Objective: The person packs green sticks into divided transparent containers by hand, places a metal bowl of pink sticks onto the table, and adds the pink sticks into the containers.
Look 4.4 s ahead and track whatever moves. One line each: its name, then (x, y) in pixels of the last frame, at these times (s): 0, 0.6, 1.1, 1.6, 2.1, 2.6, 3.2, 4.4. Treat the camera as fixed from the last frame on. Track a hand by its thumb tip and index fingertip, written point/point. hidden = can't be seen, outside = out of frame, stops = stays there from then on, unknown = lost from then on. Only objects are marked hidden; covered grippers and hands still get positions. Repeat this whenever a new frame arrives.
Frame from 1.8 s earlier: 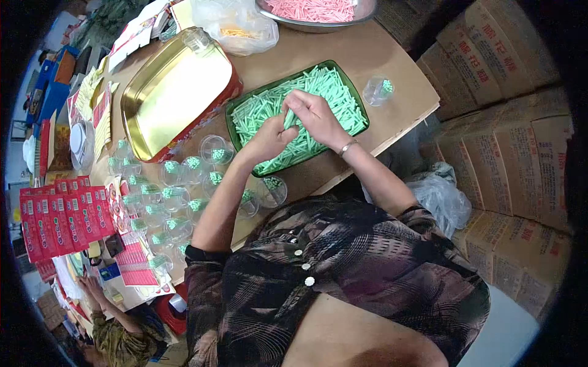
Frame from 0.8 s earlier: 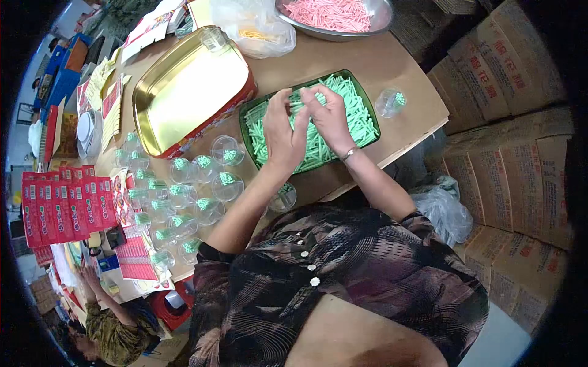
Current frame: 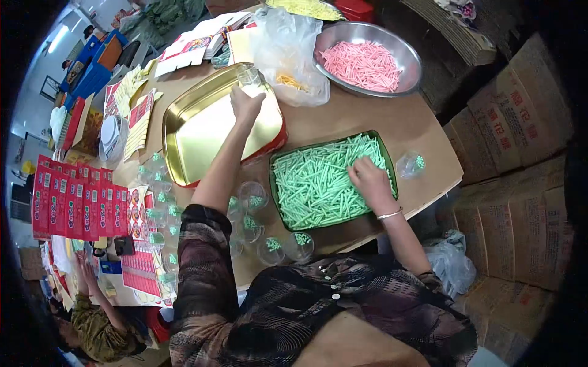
clear divided container: (250, 80) (235, 93) (318, 190) (322, 197) (303, 191) (310, 191) (309, 171) (309, 162)
bundle of green sticks: (358, 171) (359, 175) (340, 170) (327, 186) (310, 179) (316, 182) (313, 164) hidden
left hand: (262, 92)/(241, 85) (251, 99)/(226, 86) (330, 202)/(314, 163) (333, 206)/(319, 170) (319, 200)/(297, 166) (322, 204)/(308, 172) (311, 185)/(305, 156) (330, 203)/(327, 195)
right hand: (352, 167)/(359, 171) (349, 173)/(357, 176) (328, 161)/(337, 166) (323, 175)/(333, 173) (355, 182)/(351, 180) (345, 209)/(345, 204) (366, 189)/(359, 178) (340, 185)/(334, 185)

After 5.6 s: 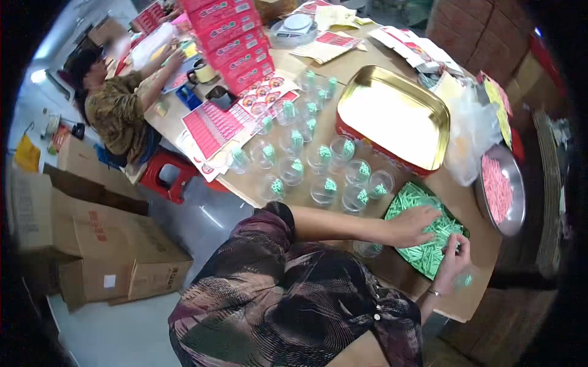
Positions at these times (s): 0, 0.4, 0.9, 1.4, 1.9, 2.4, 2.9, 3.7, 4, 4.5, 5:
clear divided container: (430, 206) (430, 206) (430, 206) (430, 206) (433, 206) (440, 226) (436, 226) (435, 231) (434, 232) (432, 231) (433, 224)
bundle of green sticks: hidden hidden hidden (445, 212) (445, 208) (452, 226) hidden hidden hidden hidden (446, 222)
small bundle of green sticks: (458, 247) (446, 230) (446, 227) (445, 254) (387, 280) (476, 245) (463, 230) (457, 231) (460, 232) hidden hidden
left hand: (428, 233)/(438, 214) (442, 226)/(437, 225) (445, 217)/(438, 223) (430, 220)/(437, 194) (432, 232)/(449, 199) (441, 248)/(461, 213) (440, 247)/(455, 212) (436, 247)/(455, 216) (437, 250)/(454, 217) (435, 250)/(450, 216) (436, 247)/(449, 213)
right hand: (452, 234)/(452, 235) (448, 232)/(447, 232) (448, 230)/(446, 231) (438, 247)/(437, 249) (378, 279)/(381, 280) (470, 234)/(476, 234) (459, 234)/(462, 235) (458, 236)/(465, 231) (459, 234)/(467, 227) (451, 232)/(470, 209) (474, 247)/(498, 225)

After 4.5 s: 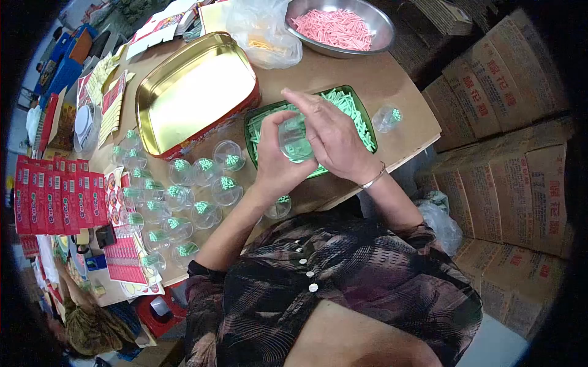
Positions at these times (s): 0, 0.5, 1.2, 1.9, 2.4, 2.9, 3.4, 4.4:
gold and red tin: (196, 95) (196, 95) (196, 95) (196, 95) (196, 95) (196, 95) (196, 89) (126, 61)
clear divided container: (299, 139) (292, 133) (277, 125) (256, 143) (187, 299) (169, 273) (174, 270) (178, 268)
bundle of green sticks: hidden (298, 119) (282, 118) (260, 131) (180, 299) (166, 269) (170, 266) (172, 265)
left hand: (317, 153)/(290, 114) (312, 151)/(286, 113) (306, 147)/(281, 115) (271, 157)/(240, 129) (189, 290)/(176, 303) (176, 270)/(160, 278) (164, 286)/(156, 286) (165, 287)/(160, 282)
right hand: (305, 127)/(291, 90) (328, 124)/(329, 70) (327, 146)/(325, 119) (358, 136)/(355, 129) (323, 117)/(319, 112) (294, 98)/(291, 96) (252, 70)/(251, 74) (137, 69)/(139, 68)

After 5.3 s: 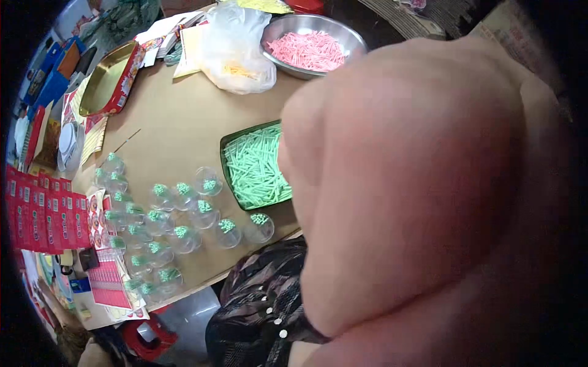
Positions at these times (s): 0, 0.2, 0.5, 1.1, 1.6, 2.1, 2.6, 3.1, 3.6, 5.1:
metal bowl of pink sticks: (312, 48) (312, 48) (312, 48) (315, 39) (325, 41) (347, 47) (180, 89) (179, 115) stops
green tray of green sticks: (260, 165) (260, 165) (260, 165) (260, 165) (260, 165) (260, 165) (260, 165) (260, 165) (297, 137) (321, 95)
left hand: (104, 308)/(87, 298) (110, 285)/(86, 274) (101, 170)/(71, 156) (157, 133)/(117, 93) (214, 216)/(180, 185) (260, 240)/(231, 233) (242, 241)/(212, 231) (239, 202)/(218, 185) (242, 157)/(232, 155) (182, 231)/(169, 219)
right hand: (333, 267)/(335, 258) (366, 213)/(361, 205) (367, 77)/(356, 72) (354, 51)/(367, 55) (365, 59)/(364, 59) (417, 82)/(419, 82) (267, 80)/(265, 78) (319, 89)/(317, 81) (362, 132)/(363, 133) (347, 113)/(350, 103)

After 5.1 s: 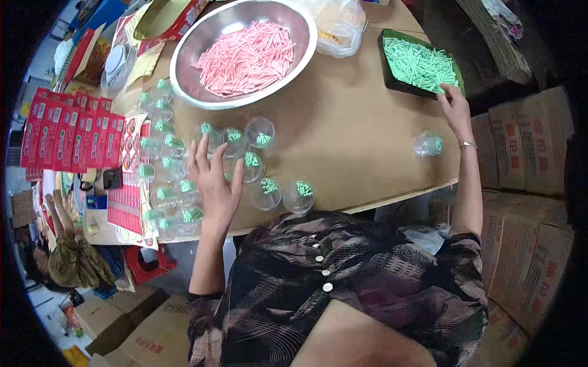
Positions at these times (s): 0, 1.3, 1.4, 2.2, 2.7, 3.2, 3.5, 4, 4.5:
metal bowl of pink sticks: (243, 55) (249, 57) (254, 59) (264, 68) (264, 69) (262, 65) stops
clear divided container: (427, 144) (345, 113) (348, 110) (343, 105) (336, 83) stops
bundle of pink sticks: hidden hidden hidden hidden hidden hidden (271, 77) (274, 65) (281, 62)
left hand: (237, 164)/(224, 147) (270, 110)/(256, 94) (267, 119)/(254, 103) (257, 122)/(248, 105) (241, 95)/(240, 76) (270, 90)/(269, 73) (267, 86)/(263, 79) (280, 86)/(287, 67) (288, 85)/(288, 51)
right hand: (442, 93)/(445, 84) (352, 127)/(348, 94) (353, 126)/(351, 94) (349, 133)/(352, 95) (349, 128)/(353, 90) (329, 94)/(328, 64) (311, 75)/(306, 58) (271, 55)/(276, 57) (271, 53)/(281, 59)

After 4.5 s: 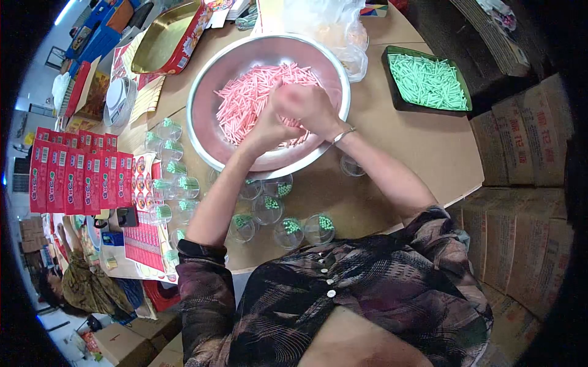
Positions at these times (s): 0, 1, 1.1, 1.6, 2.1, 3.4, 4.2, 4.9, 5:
clear divided container: (352, 165) (352, 165) (352, 165) (352, 165) (352, 165) (355, 178) (332, 179) hidden hidden
bundle of pink sticks: (288, 108) (281, 99) (280, 97) (275, 102) (282, 99) (392, 123) (346, 179) hidden hidden
left hand: (298, 131)/(294, 93) (270, 94)/(276, 100) (274, 96)/(277, 101) (273, 92)/(268, 96) (251, 92)/(266, 90) (354, 181)/(341, 140) (345, 181)/(327, 141) (342, 168)/(336, 141) (339, 163)/(327, 132)
right hand: (279, 101)/(289, 105) (282, 77)/(286, 91) (286, 75)/(288, 91) (277, 86)/(277, 97) (277, 87)/(279, 94) (385, 113)/(389, 121) (327, 169)/(338, 172) (314, 154)/(317, 145) (299, 154)/(299, 138)

